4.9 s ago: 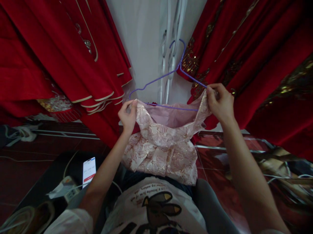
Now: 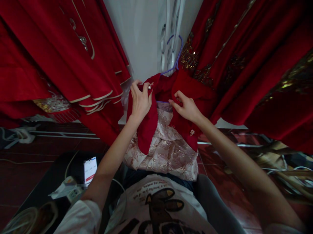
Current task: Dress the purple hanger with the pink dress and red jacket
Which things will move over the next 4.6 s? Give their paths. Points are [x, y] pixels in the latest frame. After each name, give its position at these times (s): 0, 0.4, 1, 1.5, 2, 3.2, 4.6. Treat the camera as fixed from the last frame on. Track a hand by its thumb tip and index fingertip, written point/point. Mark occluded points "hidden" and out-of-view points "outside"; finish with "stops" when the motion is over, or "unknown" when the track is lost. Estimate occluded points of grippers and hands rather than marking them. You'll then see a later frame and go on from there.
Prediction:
red jacket with pearl clasps: [169, 98] [171, 102] [171, 102] [169, 103] [170, 100] [169, 106] [167, 108]
left hand: [153, 92]/[152, 88] [162, 110]/[164, 107] [166, 108]/[166, 106] [166, 109]/[168, 107] [171, 109]/[170, 109] [171, 125]/[173, 120] [153, 118]/[153, 115]
right hand: [170, 102]/[175, 101] [172, 104]/[175, 104] [172, 108]/[176, 103] [173, 106]/[174, 102] [173, 108]/[173, 101] [186, 123]/[187, 117] [157, 117]/[156, 115]

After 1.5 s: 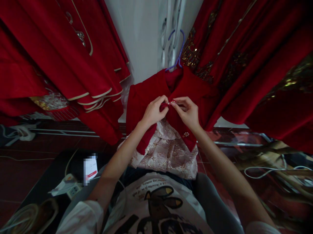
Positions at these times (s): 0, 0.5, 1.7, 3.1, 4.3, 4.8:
red jacket with pearl clasps: [169, 101] [170, 99] [168, 104] [167, 106] [167, 109] [168, 109]
left hand: [166, 107]/[168, 105] [171, 107]/[170, 107] [170, 123]/[173, 118] [153, 117]/[152, 113] [153, 133]/[155, 129] [155, 135]/[156, 131]
right hand: [173, 104]/[174, 101] [173, 106]/[173, 99] [186, 122]/[187, 115] [157, 115]/[156, 113] [165, 132]/[167, 130] [159, 130]/[159, 128]

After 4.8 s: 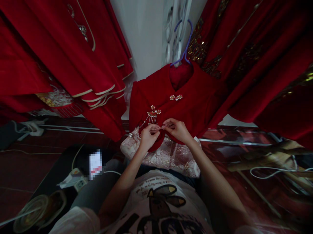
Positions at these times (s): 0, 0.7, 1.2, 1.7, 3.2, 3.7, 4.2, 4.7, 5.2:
red jacket with pearl clasps: [172, 106] [172, 107] [173, 106] [172, 107] [173, 107] [176, 108] [174, 108] [174, 107] [176, 82]
left hand: [158, 133]/[159, 128] [160, 130]/[159, 128] [158, 130]/[157, 126] [161, 130]/[160, 129] [161, 109]/[163, 107] [179, 99]/[179, 98] [181, 99]/[179, 100] [170, 97]/[169, 97] [144, 83]/[142, 80]
right hand: [163, 128]/[163, 125] [163, 127]/[162, 124] [173, 124]/[172, 121] [166, 130]/[165, 127] [174, 134]/[172, 130] [183, 134]/[178, 129] [186, 123]/[182, 119] [169, 92]/[174, 83] [200, 85]/[215, 82]

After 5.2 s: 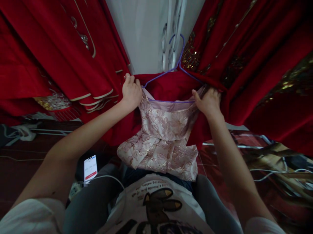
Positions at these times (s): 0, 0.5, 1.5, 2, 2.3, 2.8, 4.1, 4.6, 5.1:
pink brocade dress: [164, 138] [164, 139] [164, 144] [166, 145] [165, 144] [167, 145] [163, 138] stops
red jacket with pearl clasps: [171, 88] [176, 111] [176, 111] [176, 111] [176, 111] [176, 111] [176, 111] [176, 111] [139, 124]
left hand: [141, 89]/[140, 85] [145, 89]/[143, 87] [154, 109]/[155, 107] [165, 113]/[165, 113] [161, 113]/[161, 113] [175, 117]/[175, 116] [129, 97]/[130, 99] [128, 89]/[138, 94] [142, 118]/[142, 117]
right hand: [193, 91]/[207, 88] [211, 88]/[210, 93] [204, 120]/[202, 121] [217, 121]/[216, 121] [228, 112]/[226, 110] [215, 85]/[213, 84] [210, 85]/[209, 83] [207, 87]/[204, 87] [206, 88]/[203, 88]

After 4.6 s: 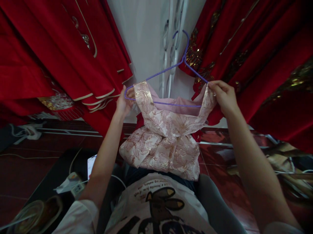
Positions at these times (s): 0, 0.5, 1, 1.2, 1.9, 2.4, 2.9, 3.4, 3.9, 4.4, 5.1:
pink brocade dress: [165, 136] [165, 136] [165, 137] [165, 137] [165, 136] [170, 139] [169, 157] stops
red jacket with pearl clasps: [140, 121] [141, 124] [128, 118] [128, 119] [127, 118] [148, 111] [152, 112] [149, 110] [155, 106] [167, 103] [172, 102]
left hand: [130, 88]/[140, 94] [143, 118]/[144, 116] [132, 85]/[132, 90] [132, 94]/[133, 90] [133, 85]/[133, 89] [171, 75]/[171, 76] [165, 83]/[163, 87] [163, 83]/[160, 87] [166, 85]/[161, 87] [169, 86]/[164, 88] [172, 113]/[172, 111]

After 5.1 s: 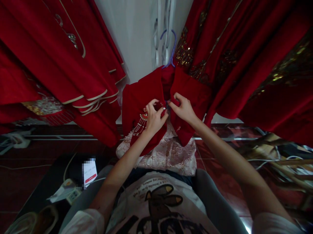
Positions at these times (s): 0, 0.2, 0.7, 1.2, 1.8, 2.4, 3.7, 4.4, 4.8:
red jacket with pearl clasps: [165, 101] [166, 102] [166, 105] [166, 105] [167, 105] [167, 108] stops
left hand: [166, 112]/[166, 109] [166, 109]/[164, 108] [164, 109]/[164, 107] [165, 109]/[166, 108] [167, 107]/[167, 109] [156, 107]/[161, 106] [146, 109]/[146, 110] [148, 113]/[148, 109] [149, 113]/[148, 109]
right hand: [169, 102]/[175, 104] [166, 106]/[172, 104] [169, 106]/[172, 103] [169, 104]/[169, 101] [169, 106]/[170, 98] [164, 120]/[174, 101] [151, 112]/[150, 108] stops

